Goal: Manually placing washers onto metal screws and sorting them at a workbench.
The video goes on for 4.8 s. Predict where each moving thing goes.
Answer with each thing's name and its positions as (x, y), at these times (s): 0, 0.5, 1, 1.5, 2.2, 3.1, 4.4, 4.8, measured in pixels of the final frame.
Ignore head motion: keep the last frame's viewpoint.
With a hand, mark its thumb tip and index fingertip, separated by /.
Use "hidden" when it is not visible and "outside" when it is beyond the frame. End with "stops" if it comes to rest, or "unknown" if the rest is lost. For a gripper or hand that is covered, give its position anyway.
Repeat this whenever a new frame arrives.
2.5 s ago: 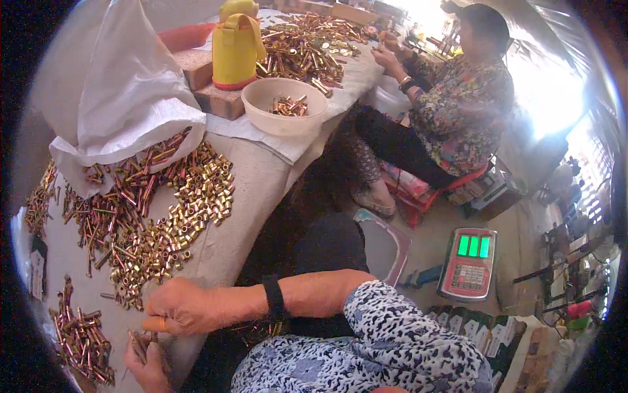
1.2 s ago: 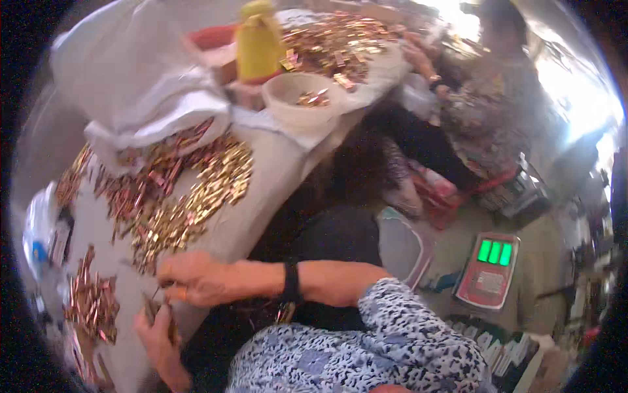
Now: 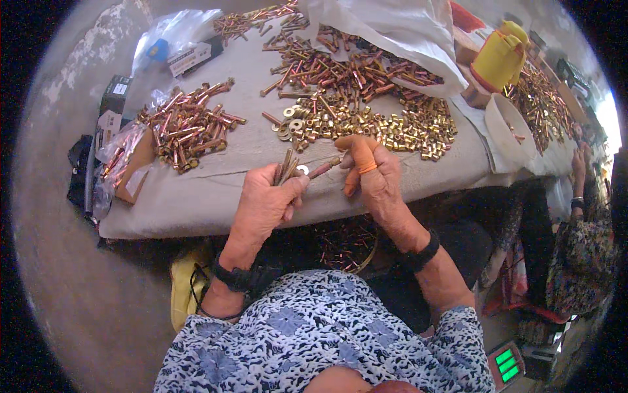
bunch of brass bolts: (286, 168) (297, 173) (297, 174) (290, 180) (296, 179) (286, 174) (289, 187) (281, 186)
bolt with copper-colored sleeve: (321, 169) (326, 174) (326, 174) (321, 186) (324, 183) (314, 182) (311, 192) (310, 186)
brass cone nut: (339, 160) hidden hidden hidden hidden hidden (321, 188) (322, 186)
left hand: (307, 177)/(301, 187) (311, 183)/(306, 187) (308, 185)/(302, 183) (309, 193)/(304, 197) (311, 189)/(305, 197) (305, 184)/(304, 181) (310, 192)/(309, 196) (303, 190)/(299, 187)
right hand: (345, 150)/(338, 155) (340, 164)/(341, 161) (338, 160)/(343, 167) (335, 179)/(337, 177) (337, 171)/(340, 171) (327, 183)/(330, 175) (317, 208)/(328, 184) (320, 200)/(329, 185)

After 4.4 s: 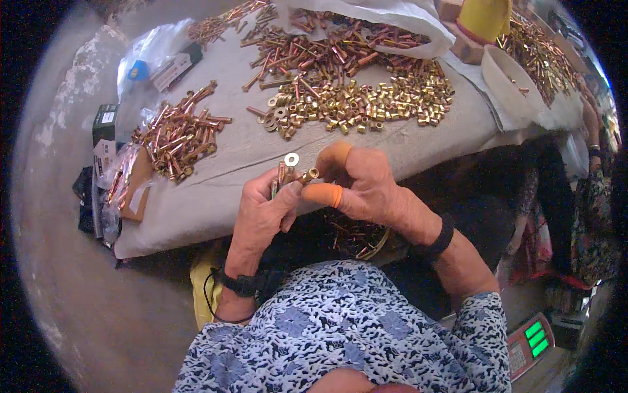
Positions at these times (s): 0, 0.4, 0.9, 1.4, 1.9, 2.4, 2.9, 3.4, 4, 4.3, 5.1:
bunch of brass bolts: (280, 179) (272, 179) (278, 178) (285, 178) (283, 174) (288, 171) (283, 170) (280, 168) (270, 163) (269, 159) (267, 158)
bolt with copper-colored sleeve: (303, 180) (301, 175) (303, 174) (308, 171) (310, 176) (311, 166) (309, 171) (306, 164) (291, 157) (289, 155) (289, 153)
left hand: (301, 181)/(303, 185) (295, 180)/(292, 177) (299, 178)/(291, 176) (305, 174)/(295, 168) (302, 184)/(305, 184) (302, 175)/(296, 164) (302, 176)/(304, 173) (298, 170)/(294, 169) (286, 166)/(276, 169) (283, 163)/(273, 167) (282, 159)/(271, 164)
right hand: (309, 197)/(320, 169) (312, 188)/(320, 170) (314, 174)/(316, 166) (316, 165)/(328, 170) (318, 179)/(323, 173) (320, 158)/(331, 171) (321, 176)/(317, 161) (321, 164)/(312, 152) (305, 158)/(304, 142) (304, 155)/(297, 142) (304, 150)/(302, 140)

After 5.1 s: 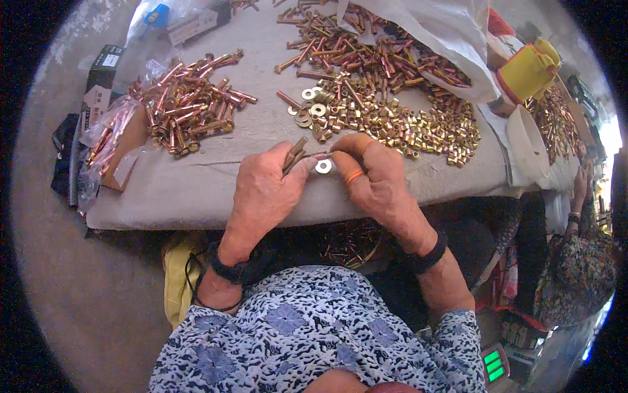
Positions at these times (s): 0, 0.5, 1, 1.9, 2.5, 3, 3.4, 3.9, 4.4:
bunch of brass bolts: (293, 155) (292, 155) (292, 153) (293, 154) (296, 157) (292, 154) (293, 154) (265, 142) (267, 145)
bolt with copper-colored sleeve: (320, 156) (320, 158) (323, 154) (320, 156) (322, 159) (322, 154) (322, 155) (293, 138) (297, 141)
left hand: (311, 161)/(295, 162) (308, 164)/(299, 165) (310, 159)/(294, 165) (311, 161)/(296, 165) (316, 163)/(298, 166) (313, 159)/(295, 162) (311, 158)/(297, 160) (284, 148)/(275, 157) (286, 148)/(277, 155)
right hand: (338, 159)/(338, 148) (336, 160)/(337, 151) (345, 146)/(345, 146) (334, 150)/(336, 155) (337, 155)/(339, 152) (343, 146)/(345, 152) (340, 158)/(341, 145) (358, 137)/(362, 123) (348, 136)/(351, 124)

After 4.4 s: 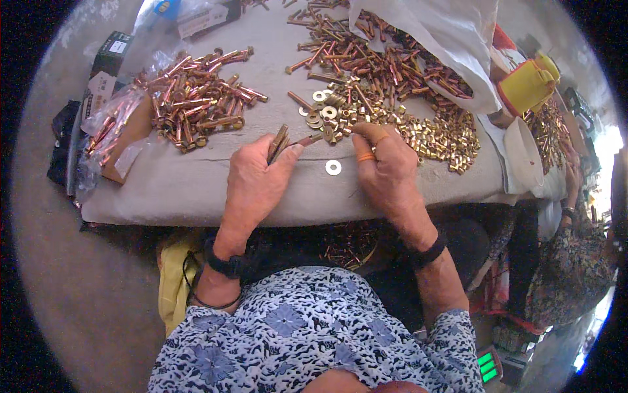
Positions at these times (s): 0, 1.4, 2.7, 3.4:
bunch of brass bolts: (278, 143) (278, 149) (288, 154) (307, 160)
bolt with copper-colored sleeve: (307, 141) (308, 148) (316, 153) (337, 160)
left hand: (297, 148)/(286, 154) (293, 152)/(282, 159) (304, 159)/(292, 162) (325, 165)/(309, 168)
right hand: (358, 139)/(361, 128) (378, 148)/(380, 139) (386, 153)/(382, 143) (362, 164)/(359, 150)

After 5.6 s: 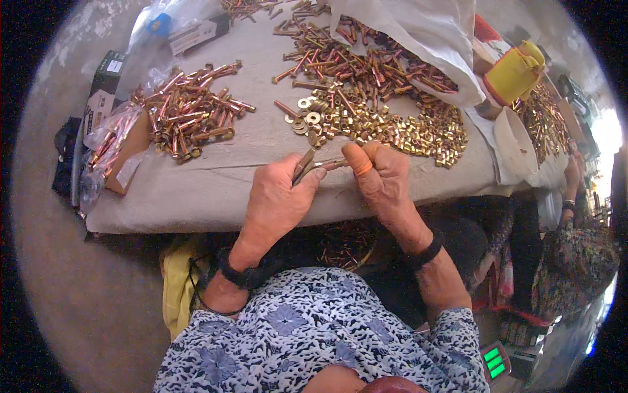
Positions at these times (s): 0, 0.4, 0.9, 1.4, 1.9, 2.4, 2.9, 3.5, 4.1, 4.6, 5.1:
bunch of brass bolts: (302, 166) (304, 166) (286, 153) (276, 157) (283, 161) (290, 165) (143, 83) (308, 169) (290, 155) (295, 145) (295, 141)
bolt with copper-colored sleeve: (330, 165) (335, 166) (309, 144) (305, 155) (314, 159) (314, 166) (170, 62) hidden hidden hidden hidden
flat metal washer: (321, 172) (321, 172) (321, 172) (321, 172) (321, 172) (321, 172) (325, 169) (330, 165) (312, 162) (323, 143) (318, 146)
brass bolt: hidden hidden hidden hidden hidden hidden hidden (326, 169) (309, 160) (327, 143) (324, 141)
brass cone nut: (342, 162) (349, 162) (319, 140) (317, 149) (326, 155) hidden hidden hidden hidden hidden hidden
left hand: (320, 171)/(312, 170) (325, 173)/(316, 174) (304, 152)/(300, 162) (298, 160)/(296, 166) (305, 166)/(298, 172) (310, 170)/(305, 172) (161, 69)/(163, 81) (327, 177)/(322, 178) (303, 167)/(306, 167) (314, 156)/(313, 157) (315, 149)/(313, 161)
right hand: (346, 163)/(351, 162) (354, 150)/(357, 159) (384, 143)/(361, 117) (351, 162)/(345, 141) (339, 150)/(343, 154) (332, 159)/(337, 164) (320, 177)/(327, 167) (341, 161)/(339, 156) (348, 153)/(351, 136) (408, 110)/(403, 86) (407, 109)/(407, 105)

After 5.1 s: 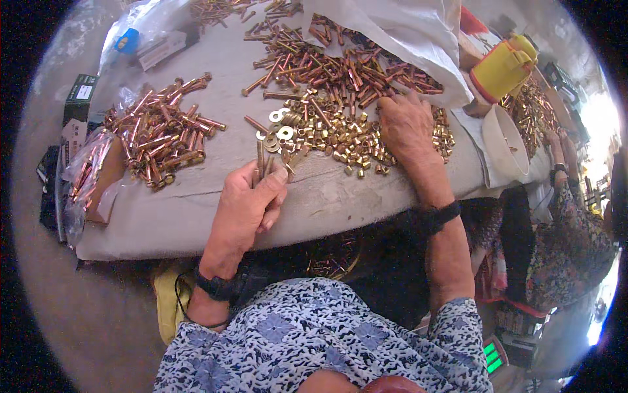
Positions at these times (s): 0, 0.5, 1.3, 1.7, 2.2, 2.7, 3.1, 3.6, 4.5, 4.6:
bunch of brass bolts: (264, 163) (272, 173) (273, 173) (274, 173) (286, 177) (302, 194) (292, 183) (292, 180) (297, 183) (297, 184)
flat metal washer: (287, 168) (299, 174) (300, 173) (301, 175) (315, 184) hidden hidden hidden hidden hidden
brass bolt: (295, 160) (310, 164) (312, 165) (314, 166) (327, 175) (326, 194) (326, 177) (326, 176) (329, 187) (329, 187)
copper-colored sleeve: hidden (368, 113) (337, 159) (339, 161) (345, 167) (330, 192) (323, 179) (322, 178) (327, 188) (327, 188)
brass cone nut: hidden hidden hidden hidden hidden hidden hidden (342, 168) (344, 184) (344, 184)
left hand: (285, 171)/(285, 182) (297, 177)/(295, 183) (294, 176)/(294, 185) (295, 178)/(294, 185) (306, 187)/(303, 190) (325, 197)/(325, 200) (311, 187)/(308, 195) (310, 186)/(306, 197) (315, 193)/(308, 203) (315, 193)/(308, 203)
right hand: (386, 112)/(386, 108) (375, 120)/(374, 113) (351, 165)/(342, 153) (351, 166)/(343, 153) (357, 161)/(355, 128) (335, 189)/(335, 190) (344, 176)/(349, 164) (350, 171)/(344, 157) (346, 191)/(346, 178) (345, 191)/(346, 178)

